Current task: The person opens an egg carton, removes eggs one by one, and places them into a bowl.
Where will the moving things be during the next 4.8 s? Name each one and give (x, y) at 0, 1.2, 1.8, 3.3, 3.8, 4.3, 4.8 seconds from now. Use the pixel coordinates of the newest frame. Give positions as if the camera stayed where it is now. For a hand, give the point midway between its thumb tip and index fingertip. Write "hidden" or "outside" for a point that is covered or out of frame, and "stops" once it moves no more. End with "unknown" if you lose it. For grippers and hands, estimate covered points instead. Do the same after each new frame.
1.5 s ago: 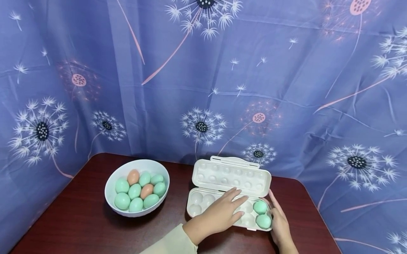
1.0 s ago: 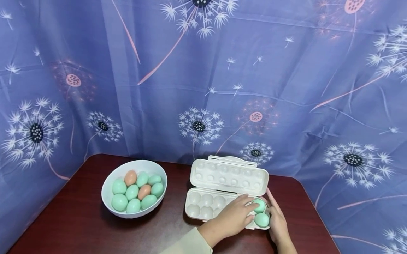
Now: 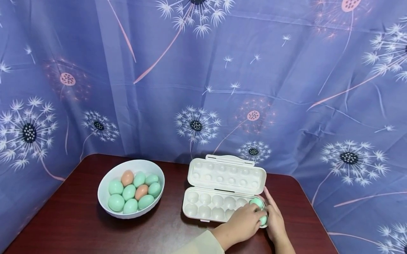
green egg: (262, 219) (262, 219) (262, 219) (242, 204) (224, 197) (208, 191) (196, 187)
left hand: (266, 217) (266, 219) (266, 219) (246, 202) (229, 197) (213, 192) (201, 188)

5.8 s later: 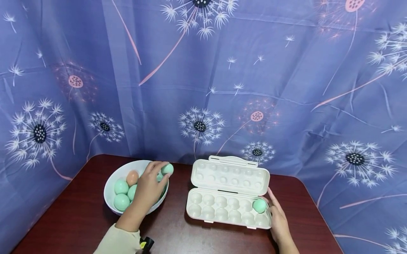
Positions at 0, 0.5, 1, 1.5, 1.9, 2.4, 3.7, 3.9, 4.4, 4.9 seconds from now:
green egg: (167, 169) (152, 168) stops
left hand: (171, 168) (156, 166) (152, 169) (152, 169) (152, 168) (152, 169) (155, 166) (155, 166) (156, 162) (165, 160)

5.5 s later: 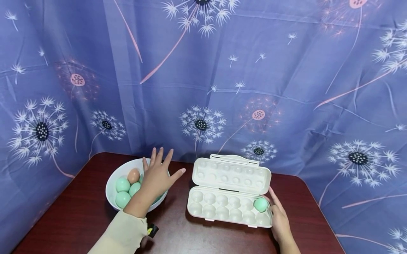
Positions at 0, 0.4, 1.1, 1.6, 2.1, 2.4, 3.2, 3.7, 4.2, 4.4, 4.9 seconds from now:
left hand: (180, 159) (196, 167) (226, 182) (243, 191) (255, 200) (259, 201) (266, 208) stops

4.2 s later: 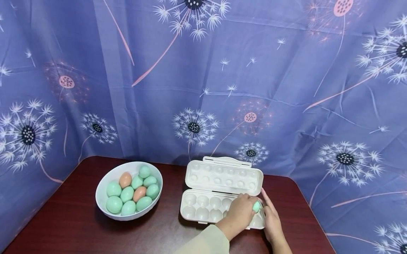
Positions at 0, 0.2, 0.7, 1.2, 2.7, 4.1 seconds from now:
green egg: (256, 207) (256, 207) (256, 205) (256, 202) (232, 199) (177, 181)
left hand: (260, 207) (260, 207) (259, 206) (259, 203) (235, 199) (180, 181)

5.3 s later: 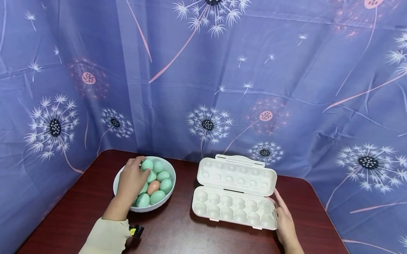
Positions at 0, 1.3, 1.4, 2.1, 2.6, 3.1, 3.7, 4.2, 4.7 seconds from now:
green egg: (147, 165) (147, 166) (147, 166) (147, 168) (147, 172) (150, 174) stops
left hand: (149, 164) (149, 163) (149, 162) (149, 166) (149, 171) (152, 175) stops

